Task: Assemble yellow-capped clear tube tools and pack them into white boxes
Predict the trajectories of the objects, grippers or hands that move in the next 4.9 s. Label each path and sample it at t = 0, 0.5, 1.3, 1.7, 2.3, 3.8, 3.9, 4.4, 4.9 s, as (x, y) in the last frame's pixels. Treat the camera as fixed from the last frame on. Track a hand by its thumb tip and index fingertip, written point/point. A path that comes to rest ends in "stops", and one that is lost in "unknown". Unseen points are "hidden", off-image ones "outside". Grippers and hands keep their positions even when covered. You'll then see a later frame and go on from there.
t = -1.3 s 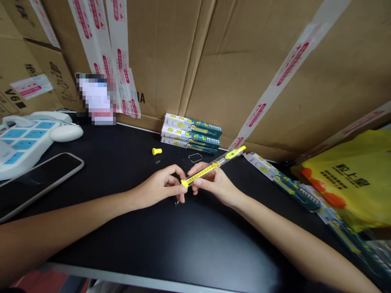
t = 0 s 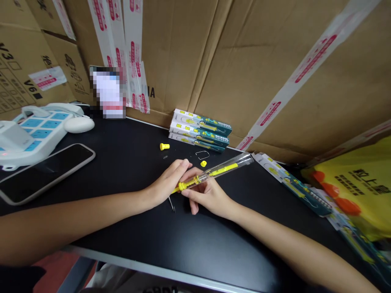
clear tube spring scale with yellow rod: (215, 172) (234, 149) (230, 158) (222, 161) (198, 114) (210, 162) (211, 162) (212, 166) (212, 166)
left hand: (189, 159)/(194, 169) (193, 173)/(193, 183) (199, 178)/(196, 186) (197, 174)/(192, 186) (171, 137)/(169, 150) (183, 160)/(178, 170) (184, 160)/(178, 169) (185, 162)/(178, 171) (185, 167)/(174, 170)
right hand: (181, 193)/(184, 182) (209, 164)/(210, 156) (197, 183)/(195, 173) (191, 186)/(189, 177) (173, 164)/(170, 157) (248, 164)/(251, 164) (249, 164)/(252, 164) (243, 168)/(244, 166) (244, 169)/(248, 170)

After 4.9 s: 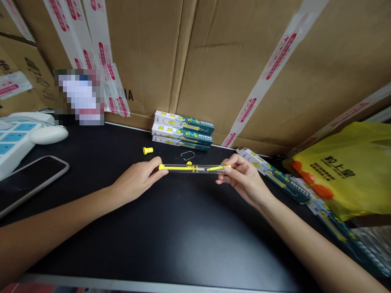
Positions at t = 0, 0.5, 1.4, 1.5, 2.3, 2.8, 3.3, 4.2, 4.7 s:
clear tube spring scale with yellow rod: (193, 168) (186, 169) (183, 167) (183, 167) (177, 160) (178, 161) (178, 160) (179, 162) (180, 165)
long yellow flanged cap: (148, 151) (148, 151) (148, 151) (148, 151) (148, 151) (148, 151) (160, 147) (222, 166) (218, 171)
left hand: (167, 171)/(156, 176) (163, 164)/(159, 170) (164, 158)/(157, 169) (163, 157)/(158, 169) (157, 152)/(156, 165) (158, 152)/(156, 166) (158, 151)/(156, 165) (160, 154)/(156, 167) (162, 156)/(157, 168)
right hand: (223, 169)/(228, 169) (215, 176)/(222, 175) (215, 179)/(219, 174) (214, 179)/(219, 175) (189, 166)/(188, 162) (167, 163)/(162, 154) (156, 150)/(156, 144) (222, 171)/(226, 165) (219, 174)/(222, 169)

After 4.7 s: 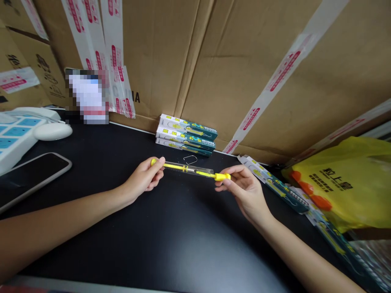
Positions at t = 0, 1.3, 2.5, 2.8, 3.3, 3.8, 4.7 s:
long yellow flanged cap: (222, 177) (220, 184) (217, 181) (217, 180) (219, 183) stops
right hand: (223, 180)/(226, 175) (217, 189)/(219, 182) (214, 187)/(217, 183) (214, 187)/(218, 179) (220, 180)/(219, 189) (221, 173)/(223, 197) (217, 181)/(220, 187)

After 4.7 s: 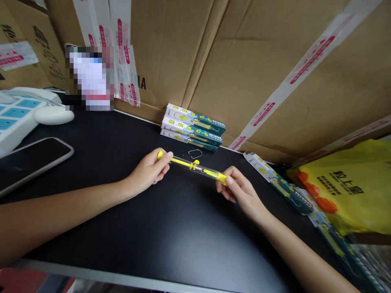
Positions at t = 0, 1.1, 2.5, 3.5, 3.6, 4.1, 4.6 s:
clear tube spring scale with yellow rod: (192, 166) (192, 174) (185, 150) stops
long yellow flanged cap: (224, 179) (217, 189) (214, 151) (214, 152) (213, 153) stops
small yellow knob: (197, 162) (197, 162) (200, 160) (226, 151) (225, 152) (224, 155) (223, 156)
left hand: (172, 154)/(166, 163) (177, 159)/(170, 168) (167, 143)/(163, 158) stops
right hand: (225, 177)/(226, 183) (215, 191)/(219, 190) (200, 161)/(200, 161) (224, 155)/(230, 152) (223, 156)/(228, 152) (225, 150)/(223, 160) (223, 154)/(223, 158)

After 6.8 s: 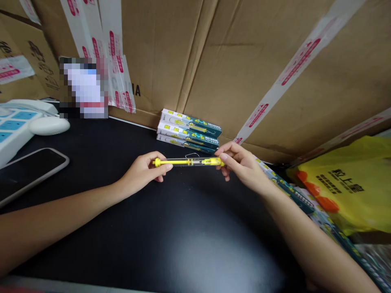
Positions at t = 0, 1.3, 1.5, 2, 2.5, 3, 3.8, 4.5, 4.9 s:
clear tube spring scale with yellow rod: (189, 162) (188, 159) (187, 159) (186, 158) (186, 156) (184, 155) stops
long yellow flanged cap: (216, 161) (215, 156) (213, 159) (214, 157) (215, 156) (212, 159) (209, 163) stops
left hand: (173, 166)/(167, 167) (169, 162)/(164, 167) (169, 161)/(165, 164) (168, 163)/(164, 162) (168, 161)/(163, 159) (166, 157)/(161, 152) (162, 152)/(157, 160) stops
right hand: (220, 154)/(218, 156) (217, 164)/(222, 154) (217, 164)/(221, 154) (218, 165)/(221, 157) (219, 162)/(222, 157) (215, 166)/(222, 160) (211, 172)/(218, 163) (209, 167)/(210, 159) (208, 167)/(211, 159)

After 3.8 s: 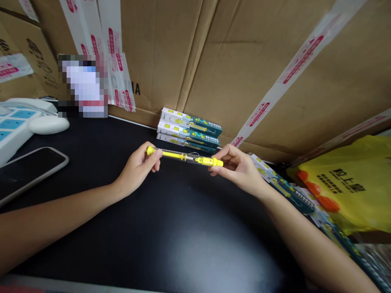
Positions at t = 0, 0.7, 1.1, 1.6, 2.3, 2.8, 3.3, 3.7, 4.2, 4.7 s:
right hand: (211, 171)/(218, 163) (209, 166)/(210, 158) (209, 167)/(211, 158) (209, 166)/(212, 159) (210, 166)/(213, 160) (211, 168)/(215, 162) (210, 169)/(213, 161) (211, 169)/(214, 160) (211, 170)/(213, 160) (209, 171)/(212, 163)

